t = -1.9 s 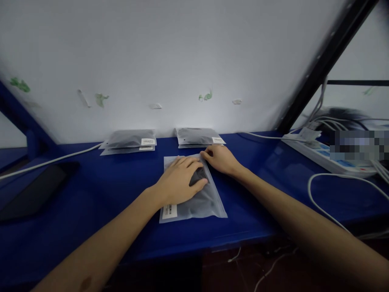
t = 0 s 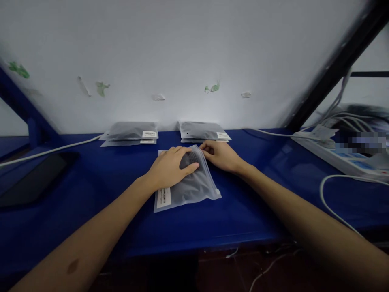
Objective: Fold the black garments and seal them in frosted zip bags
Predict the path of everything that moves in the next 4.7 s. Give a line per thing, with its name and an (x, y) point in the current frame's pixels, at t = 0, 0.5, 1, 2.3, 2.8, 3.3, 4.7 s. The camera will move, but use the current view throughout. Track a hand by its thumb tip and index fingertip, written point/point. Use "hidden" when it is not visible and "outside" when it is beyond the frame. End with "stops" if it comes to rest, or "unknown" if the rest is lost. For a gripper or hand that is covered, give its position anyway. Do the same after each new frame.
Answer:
frosted zip bag: (185, 181) (186, 180) (187, 179) (146, 184) (134, 185) (134, 184) (99, 188)
black garment: (188, 178) (185, 177) (188, 174) (198, 164) (197, 166) (196, 164) (199, 156)
left hand: (198, 164)/(193, 151) (197, 163)/(192, 152) (196, 162)/(193, 151) (170, 152)/(168, 155) (169, 151)/(164, 153) (169, 152)/(164, 154) (164, 151)/(159, 155)

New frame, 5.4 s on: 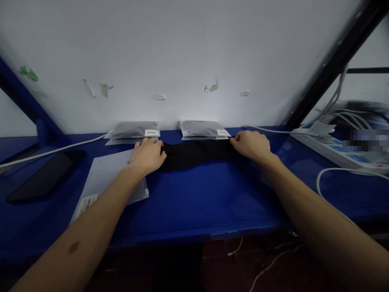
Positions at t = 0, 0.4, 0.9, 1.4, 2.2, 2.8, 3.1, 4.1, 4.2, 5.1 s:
black garment: (198, 153) (196, 153) (197, 150) (209, 156) (206, 173) (213, 177) (213, 179) (209, 178) stops
left hand: (165, 151)/(163, 147) (161, 147)/(162, 148) (157, 144)/(158, 145) (151, 163)/(161, 161) (146, 196)/(156, 199) (191, 164)/(190, 157) (186, 161)/(187, 160) (185, 153)/(186, 147) (185, 153)/(185, 147) (184, 150)/(182, 150)
right hand: (234, 139)/(237, 143) (231, 140)/(231, 134) (239, 135)/(237, 133) (269, 153)/(261, 150) (269, 188)/(261, 187) (243, 161)/(236, 157) (244, 160)/(239, 160) (232, 142)/(228, 144) (232, 143)/(229, 144) (231, 139)/(230, 142)

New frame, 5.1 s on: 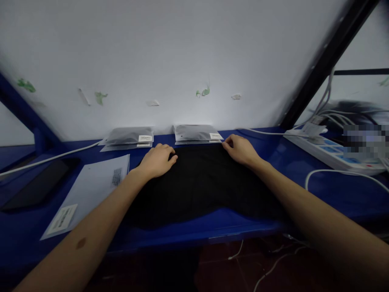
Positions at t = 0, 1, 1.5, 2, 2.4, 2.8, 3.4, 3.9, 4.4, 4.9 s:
black garment: (202, 181) (204, 178) (200, 186) (198, 181) (198, 180) (200, 183) (199, 182) (192, 180) (194, 181) (191, 163)
left hand: (176, 155)/(175, 155) (171, 141)/(175, 145) (175, 161)/(175, 163) (173, 155)/(172, 158) (174, 155)/(173, 158) (175, 158)/(174, 161) (165, 151)/(170, 155) (128, 217)/(139, 208) (131, 207)/(137, 207) (139, 162)/(138, 166)
right hand: (223, 143)/(223, 145) (233, 131)/(232, 135) (221, 154)/(223, 157) (223, 153)/(224, 153) (225, 154)/(225, 154) (227, 156)/(225, 155) (230, 150)/(225, 146) (270, 208)/(255, 199) (276, 198)/(267, 196) (234, 147)/(230, 148)

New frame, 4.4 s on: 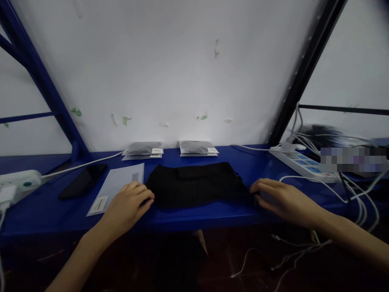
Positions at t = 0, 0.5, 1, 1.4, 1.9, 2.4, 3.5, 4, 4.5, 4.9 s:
black garment: (196, 184) (193, 172) (191, 175) (191, 174) (193, 173) (193, 174) (199, 173) (199, 171) (207, 171) (191, 173)
left hand: (150, 198)/(153, 200) (153, 169)/(152, 172) (154, 170)/(153, 173) (155, 169)/(153, 173) (155, 169)/(153, 173) (156, 169)/(153, 173) (195, 175)/(194, 171) (206, 191)/(202, 187) (211, 197)/(210, 196) (212, 197)/(208, 208)
right hand: (257, 196)/(251, 196) (228, 159)/(226, 160) (224, 164)/(225, 165) (226, 164)/(227, 163) (226, 164)/(227, 163) (226, 163)/(227, 163) (226, 163)/(226, 163) (229, 156)/(227, 155) unknown

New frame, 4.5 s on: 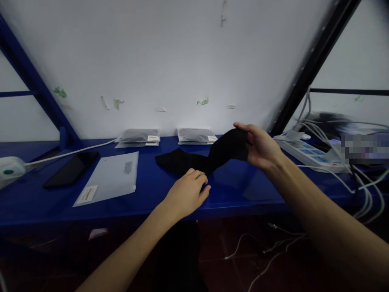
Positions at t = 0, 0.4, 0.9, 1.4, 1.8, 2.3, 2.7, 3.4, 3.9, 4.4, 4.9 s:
frosted zip bag: (111, 177) (111, 177) (111, 177) (111, 177) (117, 171) (157, 157) (159, 157) (159, 158) (160, 158) (164, 154) (170, 154)
black garment: (205, 160) (188, 162) (189, 170) (205, 169) (207, 170) (207, 174) (207, 177) (202, 172) (186, 175) (184, 178) (187, 175)
left hand: (209, 187)/(208, 186) (211, 187)/(206, 199) (213, 189)/(205, 202) (196, 174)/(195, 182) (142, 171)/(134, 171) (169, 164)/(169, 165) (171, 164)/(172, 164) (174, 166)/(175, 166) (170, 163)/(173, 163) (175, 155)/(176, 157) (177, 165)/(179, 166)

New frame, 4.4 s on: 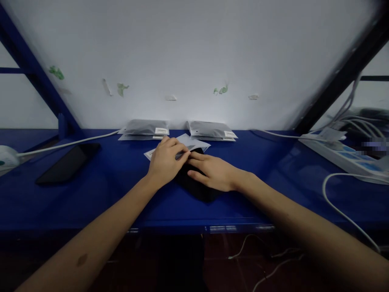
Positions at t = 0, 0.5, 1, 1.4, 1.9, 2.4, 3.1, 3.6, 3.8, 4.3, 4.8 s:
frosted zip bag: (177, 151) (184, 151) (183, 160) (183, 148) (177, 149) (175, 146) (182, 148) (181, 152) (179, 152) (190, 153) (191, 149)
black garment: (198, 178) (201, 175) (204, 186) (188, 167) (189, 165) (180, 163) (180, 157) (179, 156) (177, 157) (190, 158) (193, 151)
left hand: (188, 151)/(188, 154) (189, 163)/(191, 164) (196, 174)/(196, 176) (176, 165)/(174, 168) (178, 166)/(177, 170) (163, 158)/(170, 157) (169, 163)/(166, 152) (164, 161)/(161, 154) (156, 160)/(156, 155) (169, 170)/(180, 160) (176, 168)/(175, 172)
right hand: (189, 174)/(181, 166) (201, 164)/(194, 162) (204, 173)/(194, 171) (191, 157)/(189, 159) (190, 174)/(183, 167) (190, 158)/(186, 158) (198, 159)/(199, 153) (198, 160)/(198, 156) (196, 161)/(196, 159) (214, 147)/(209, 147) (181, 171)/(177, 170)

